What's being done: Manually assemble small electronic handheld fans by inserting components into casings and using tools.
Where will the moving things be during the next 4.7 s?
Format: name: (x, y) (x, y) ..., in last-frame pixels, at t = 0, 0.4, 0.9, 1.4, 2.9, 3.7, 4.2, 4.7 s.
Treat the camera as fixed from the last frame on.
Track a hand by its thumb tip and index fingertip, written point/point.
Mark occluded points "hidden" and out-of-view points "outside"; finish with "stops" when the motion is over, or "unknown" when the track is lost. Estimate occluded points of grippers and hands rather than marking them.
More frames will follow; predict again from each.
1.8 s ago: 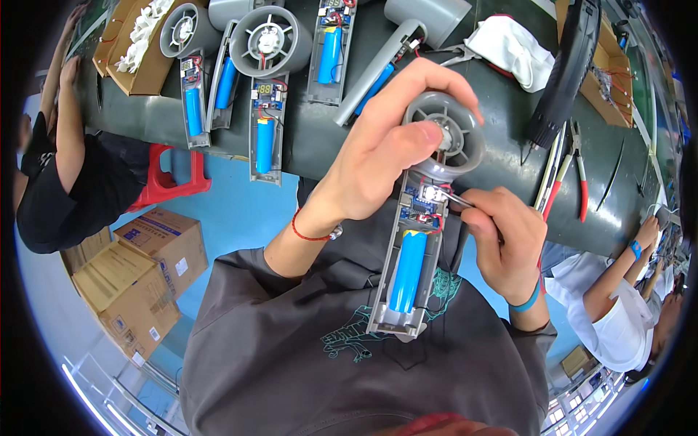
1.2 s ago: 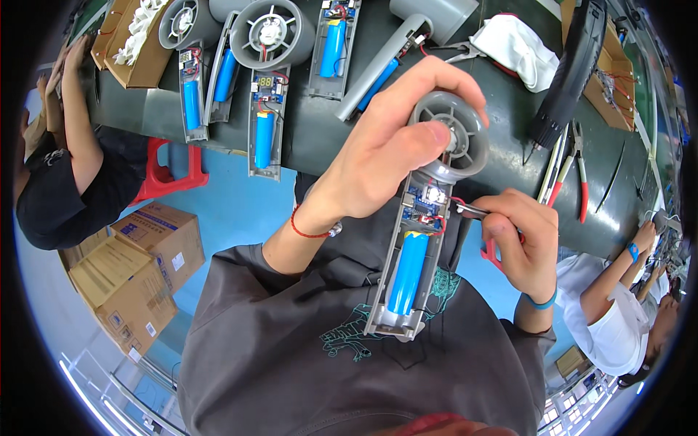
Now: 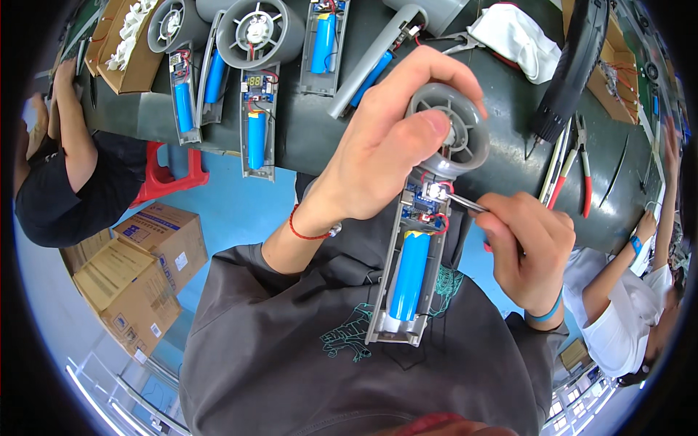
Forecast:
grey handheld fan with open handle and blue battery: (424, 204) (419, 210) (424, 206) (422, 205) (601, 387) (500, 199) (626, 330) (597, 377)
metal tweezers: (473, 206) (464, 209) (472, 213) (464, 215) (558, 160) stops
left hand: (451, 119)/(467, 93) (433, 117)/(449, 120) (436, 113)/(447, 114) (432, 114)/(446, 114) (458, 143)/(471, 109) (486, 249)/(476, 185) (480, 235)/(496, 207) (482, 180)/(491, 174)
right hand: (480, 215)/(483, 210) (462, 230)/(475, 214) (471, 231)/(493, 213) (466, 234)/(477, 221) (626, 372)/(632, 329) (514, 238)/(486, 200) (563, 407)/(604, 378) (612, 386)/(628, 364)

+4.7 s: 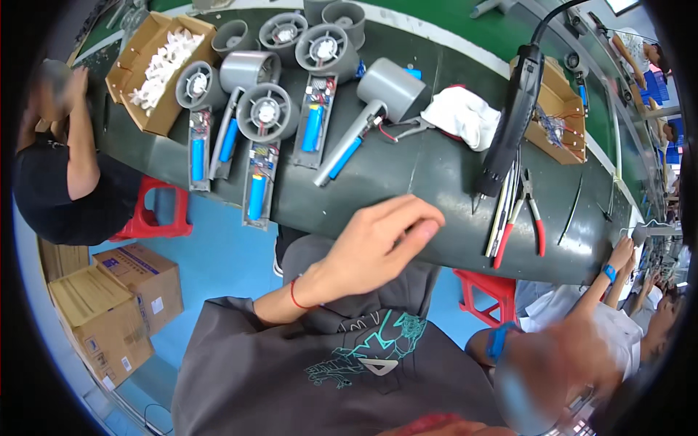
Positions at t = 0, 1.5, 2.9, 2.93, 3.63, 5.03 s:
grey handheld fan with open handle and blue battery: (578, 387) (568, 392) (615, 359) (584, 395) (602, 256) (599, 249)
grey handheld fan with open handle and blue battery: (371, 116) (371, 116) (371, 116) (371, 116) (371, 116) (393, 185)
left hand: (437, 233)/(445, 228) (427, 232)/(436, 227) (430, 226)/(434, 225) (429, 228)/(433, 227) (414, 228)/(420, 230) (396, 211)/(384, 161)
right hand: (598, 390)/(610, 366) (555, 432)/(597, 392) (617, 362)/(624, 348) (615, 365)/(624, 352) (601, 238)/(594, 249) (498, 115)/(527, 91)

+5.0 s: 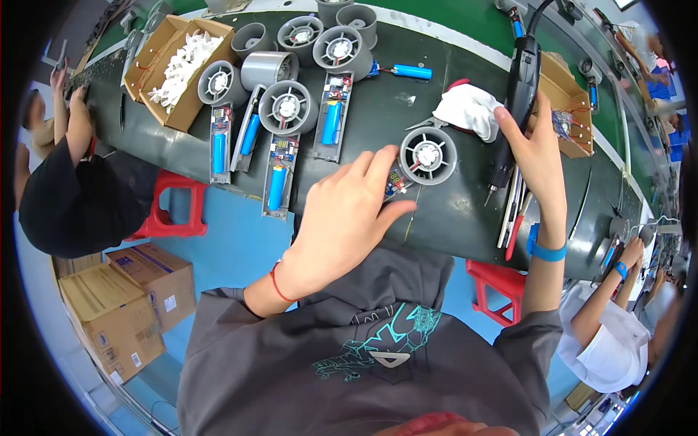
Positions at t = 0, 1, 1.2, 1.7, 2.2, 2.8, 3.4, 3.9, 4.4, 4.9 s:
grey handheld fan with open handle and blue battery: (401, 178) (412, 201) (410, 208) (417, 216) (422, 217) (419, 216) (418, 218) (425, 222) (432, 222) (436, 226)
left hand: (405, 202)/(392, 155) (409, 221)/(396, 172) (403, 236)/(403, 166) (413, 249)/(404, 175) (418, 243)/(404, 170) (412, 242)/(405, 172) (414, 242)/(403, 170) (416, 249)/(408, 179) (418, 249)/(405, 187) (421, 266)/(411, 193)
right hand: (499, 107)/(526, 84) (428, 235)/(429, 228) (424, 239)/(418, 228) (444, 229)/(438, 221) (434, 237)/(442, 232) (445, 247)/(444, 224) (443, 244)/(440, 232) (434, 257)/(437, 244) (450, 232)/(453, 226) (444, 240)/(453, 235)

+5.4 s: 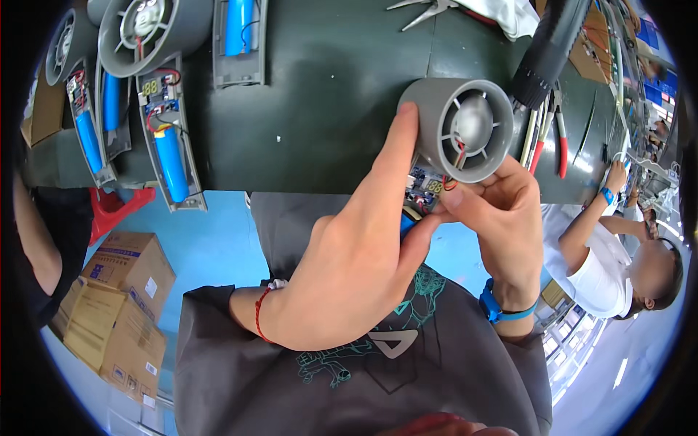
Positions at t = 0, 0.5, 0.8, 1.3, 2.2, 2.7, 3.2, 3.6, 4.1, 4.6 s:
grey handheld fan with open handle and blue battery: (635, 211) (635, 211) (635, 211) (635, 211) (635, 211) (610, 119) (549, 192) (513, 222) (484, 197) (464, 183)
grey handheld fan with open handle and blue battery: (432, 180) (428, 180) (417, 178) (423, 176) (424, 173) (348, 32) (332, 14) stops
black electric screwdriver: (551, 38) (551, 38) (551, 38) (551, 38) (551, 38) (551, 38) (551, 38) (552, 20) hidden (605, 392)
left hand: (417, 223)/(397, 113) (407, 220)/(402, 108) (397, 212)/(394, 97) (403, 214)/(412, 99) (408, 211)/(420, 97) (354, 87)/outside (501, 234)/(479, 108) (445, 175)/(441, 76) (444, 172)/(452, 83) (445, 174)/(454, 91)
right hand: (446, 195)/(447, 157) (441, 198)/(432, 169) (432, 199)/(426, 180) (437, 190)/(422, 159) (445, 179)/(424, 158) (608, 120)/(623, 128) (440, 233)/(473, 164) outside unknown

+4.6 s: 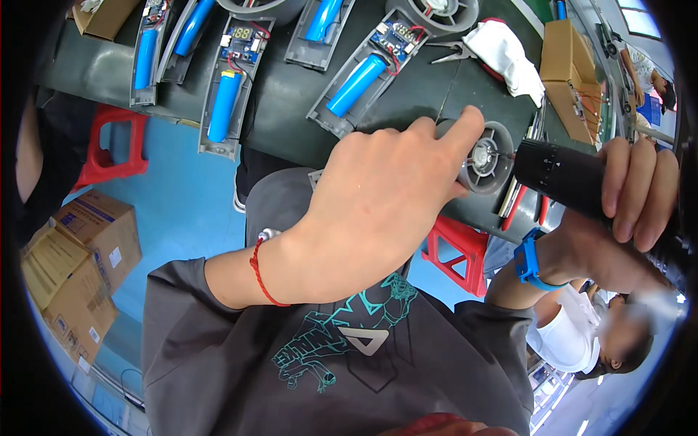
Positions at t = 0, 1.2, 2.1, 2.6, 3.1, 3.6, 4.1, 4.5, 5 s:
grey handheld fan with open handle and blue battery: (471, 166) (473, 163) (577, 256) (599, 218) (616, 222) stops
grey handheld fan with open handle and blue battery: (390, 41) (390, 41) (390, 41) (365, 32) (441, 148) (458, 148) (447, 164) (407, 164) hidden
black electric screwdriver: (600, 187) (600, 206) (556, 62) (556, 62) (556, 62) (645, 140) (639, 231) (625, 212) (636, 214)
left hand: (445, 189)/(464, 120) (435, 187)/(463, 120) (502, 287)/(564, 243) (358, 69)/outside (426, 181)/(446, 123) (451, 172)/(457, 120) (429, 190)/(448, 132) (410, 197)/(409, 128) outside/(186, 348)

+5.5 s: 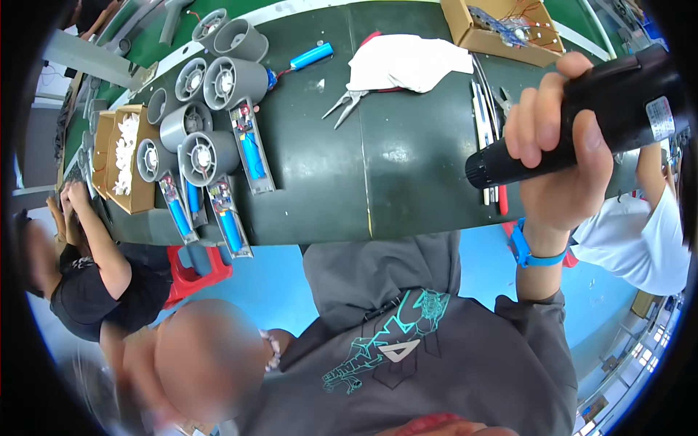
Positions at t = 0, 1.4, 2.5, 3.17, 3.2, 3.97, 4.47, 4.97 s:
grey handheld fan with open handle and blue battery: (120, 392) (654, 319) (665, 257) (625, 323) (608, 313) (371, 197) (382, 159) (390, 159)
black electric screwdriver: (578, 120) (448, 57) (448, 57) (448, 57) (448, 57) (448, 57) (460, 51) (424, 109)
left hand: (161, 419)/(150, 395) (464, 235)/(475, 205) (412, 179)/(419, 168) (404, 185)/(409, 166) (402, 187)/(407, 165) (390, 199)/(348, 135) (397, 180)/(372, 118) (392, 176)/(378, 127)
right hand: (594, 129)/(548, 46) (629, 286)/(606, 217) unknown

